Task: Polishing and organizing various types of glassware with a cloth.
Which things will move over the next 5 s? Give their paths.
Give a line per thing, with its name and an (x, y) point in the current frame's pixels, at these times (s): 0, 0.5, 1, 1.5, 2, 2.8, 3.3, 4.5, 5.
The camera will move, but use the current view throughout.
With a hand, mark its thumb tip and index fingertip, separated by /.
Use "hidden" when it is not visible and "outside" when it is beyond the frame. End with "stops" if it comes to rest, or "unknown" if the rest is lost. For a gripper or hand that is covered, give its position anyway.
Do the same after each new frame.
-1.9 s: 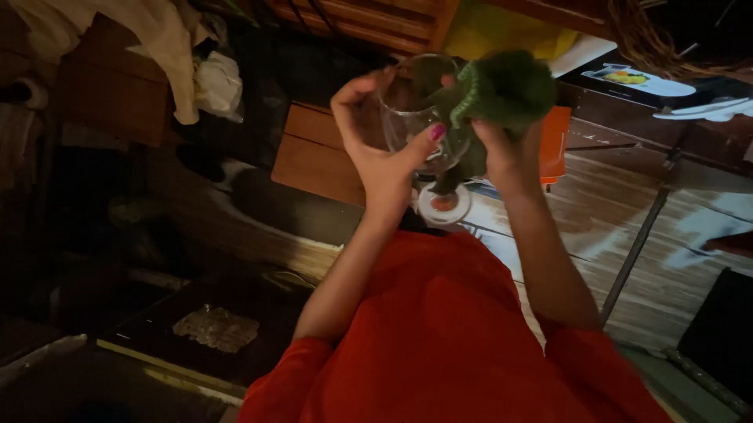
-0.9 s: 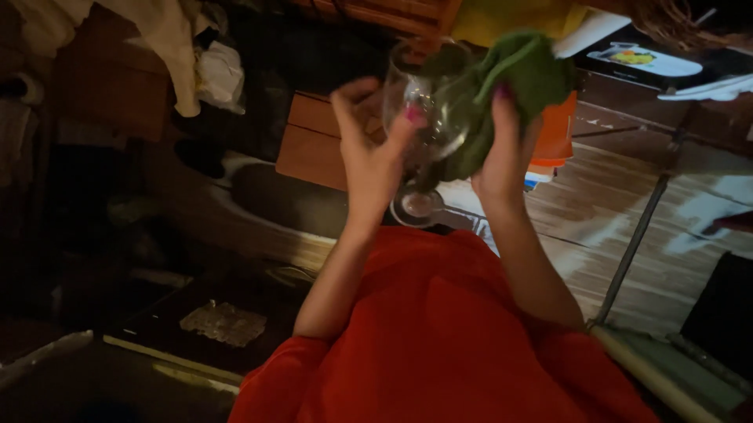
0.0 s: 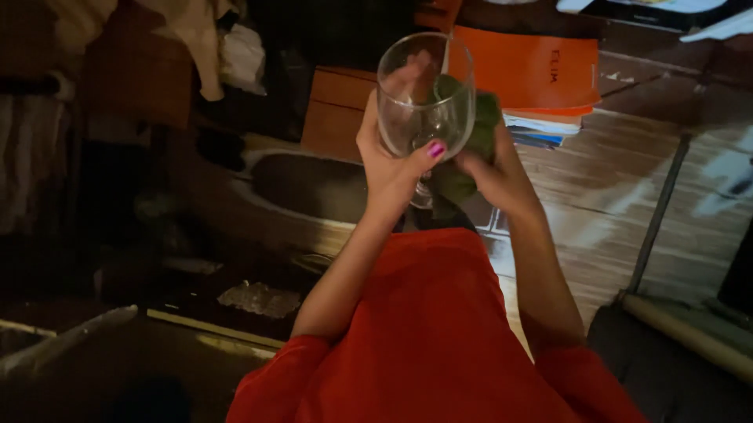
clear wine glass: (425, 108) (538, 120) (446, 88) outside outside outside hidden hidden hidden
green cloth: (468, 141) (534, 141) (529, 122) (413, 79) (250, 7) outside hidden hidden hidden
left hand: (442, 142)/(412, 79) (534, 154)/(475, 94) (474, 126)/(460, 101) (386, 72)/(380, 44) outside outside unknown
right hand: (456, 147)/(475, 99) (487, 174)/(530, 110) (494, 156)/(509, 111) (399, 105)/(392, 66) (233, 35)/outside outside unknown

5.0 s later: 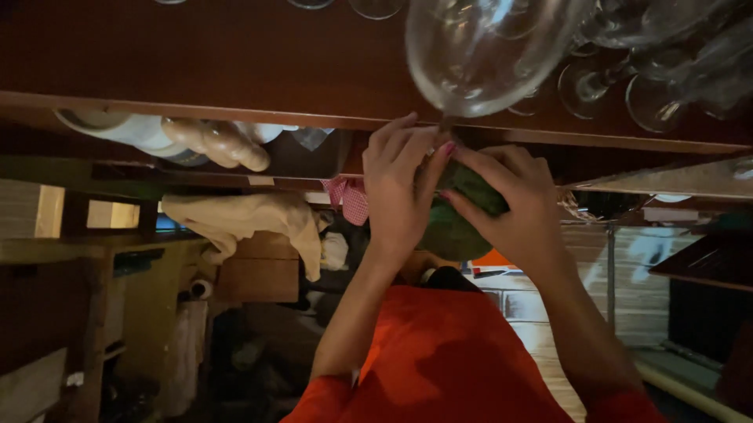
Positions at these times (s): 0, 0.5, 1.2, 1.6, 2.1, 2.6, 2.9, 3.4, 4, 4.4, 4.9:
clear wine glass: (485, 56) (549, 51) (522, 4) (536, 22) (519, 19) outside (507, 12) (507, 12) (507, 12) hidden hidden
green cloth: (461, 217) (469, 194) (461, 175) (464, 175) (459, 183) (458, 190) (462, 190) (553, 245) (559, 221) (519, 208) (505, 291)
left hand: (444, 150)/(439, 132) (466, 123)/(459, 108) (456, 98)/(449, 86) (461, 97)/(455, 80) (445, 134)/(446, 110) (443, 132)/(444, 94) (439, 143)/(448, 115) (524, 205)/(527, 195) (534, 203)/(538, 205) (510, 215)/(509, 212) (506, 286)/(508, 280)
right hand: (448, 200)/(457, 153) (460, 172)/(473, 129) (454, 146)/(466, 99) (460, 146)/(472, 101) (454, 158)/(457, 111) (455, 164)/(458, 105) (457, 170)/(459, 119) (549, 220)/(555, 189) (560, 215)/(575, 193) (519, 230)/(535, 204) (512, 295)/(519, 282)

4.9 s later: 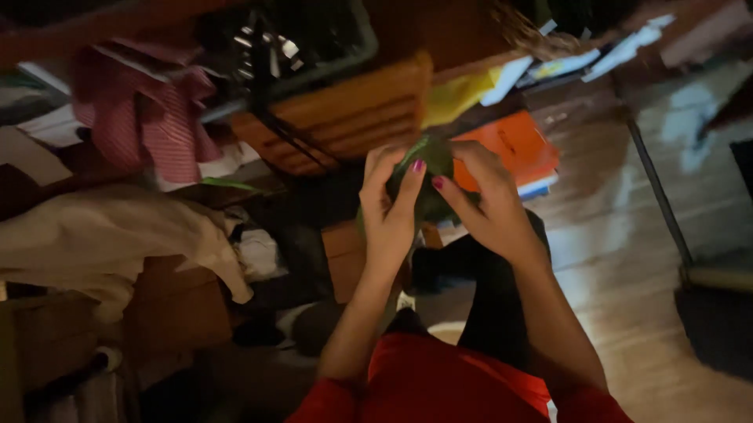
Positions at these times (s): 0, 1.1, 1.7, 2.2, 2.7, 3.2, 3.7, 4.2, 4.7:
green cloth: (421, 179) (711, 123) outside outside outside outside outside outside outside
left hand: (418, 166)/(415, 152) (733, 128)/(697, 109) (693, 38)/(689, 31) outside outside outside outside outside outside
right hand: (439, 182)/(441, 148) (721, 108)/(731, 94) outside outside outside outside outside outside outside

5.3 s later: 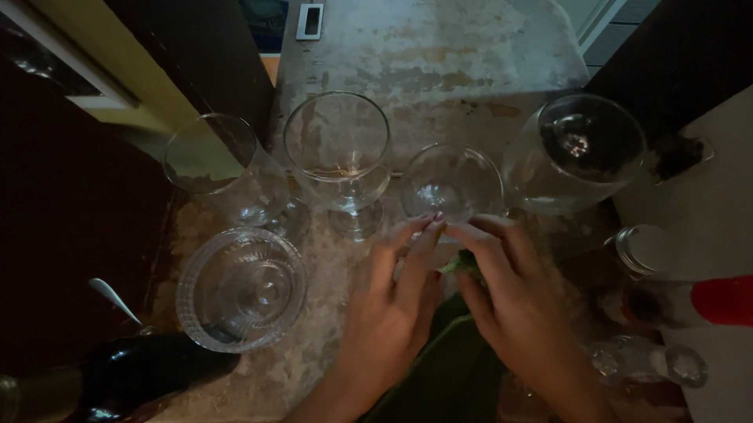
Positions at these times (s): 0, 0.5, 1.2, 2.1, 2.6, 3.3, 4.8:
green cloth: (447, 352) (439, 366) (433, 409) outside outside outside outside
fluted sundae glass: (449, 194) (436, 186) (437, 206) (361, 395) outside outside outside
left hand: (432, 277)/(435, 222) (430, 264)/(429, 231) (413, 322)/(408, 307) outside outside outside outside
right hand: (462, 275)/(450, 223) (457, 260)/(450, 217) (468, 328)/(438, 297) outside outside outside outside

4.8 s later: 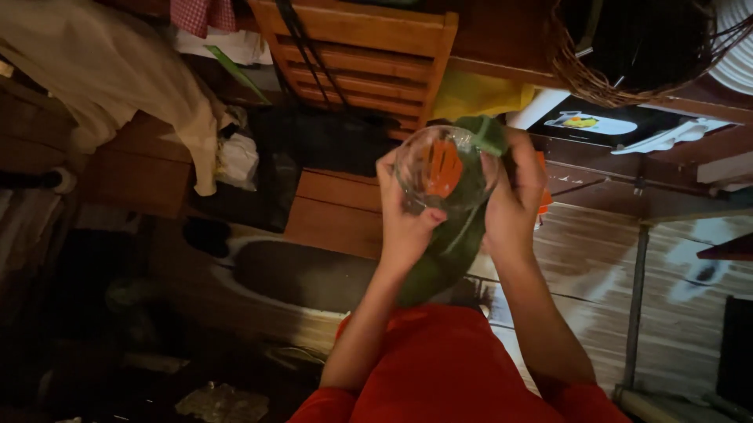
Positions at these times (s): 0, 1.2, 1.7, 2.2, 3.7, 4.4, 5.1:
green cloth: (461, 211) (461, 247) (517, 225) (502, 248) (477, 207) (448, 223) (415, 209)
fluted sundae glass: (445, 172) (443, 186) (470, 222) (467, 228) (433, 222) (415, 212) (402, 199)
left hand: (440, 218)/(416, 147) (442, 213)/(435, 161) (503, 276)/(461, 188) (484, 264)/(475, 188) (457, 247)/(449, 185) (451, 239)/(447, 179) (418, 192)/(407, 158)
right hand: (483, 155)/(484, 140) (464, 241)/(479, 238) (524, 219)/(523, 208) (525, 247)/(538, 225) (485, 213)/(501, 196) (455, 226)/(442, 204) (417, 213)/(432, 176)

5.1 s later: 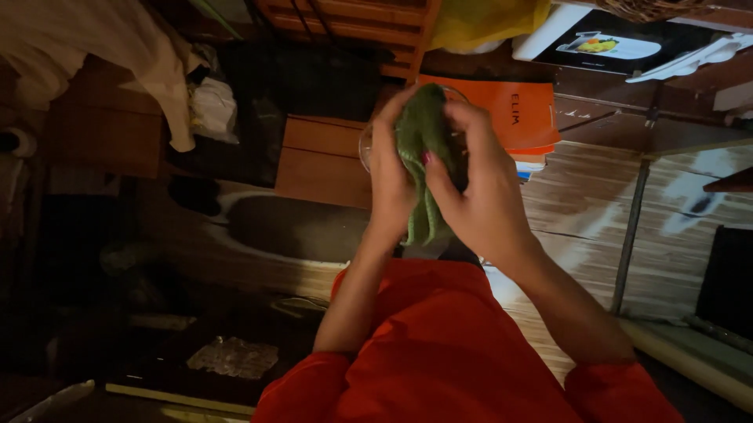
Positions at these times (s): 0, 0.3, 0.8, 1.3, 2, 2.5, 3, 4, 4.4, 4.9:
green cloth: (424, 153) (434, 204) (487, 121) (428, 142) (425, 146) (440, 150) (477, 166) (514, 137) (293, 139) (157, 59)
fluted sundae glass: (406, 141) (404, 141) (413, 159) (401, 131) (401, 150) (420, 157) (450, 145) (436, 103) (194, 73) outside
left hand: (424, 132)/(410, 90) (437, 164)/(432, 110) (446, 201)/(442, 102) (426, 151)/(388, 72) (423, 176)/(420, 99) (459, 187)/(404, 106) (481, 185)/(419, 116) (479, 158)/(462, 166) (257, 125)/(257, 119) (155, 75)/(161, 76)
right hand: (426, 157)/(444, 110) (434, 172)/(421, 154) (439, 184)/(422, 170) (445, 133)/(440, 113) (433, 173)/(425, 161) (440, 181)/(445, 176) (488, 158)/(487, 114) (493, 186)/(496, 136) (305, 171)/(294, 140) (162, 121)/(151, 73)

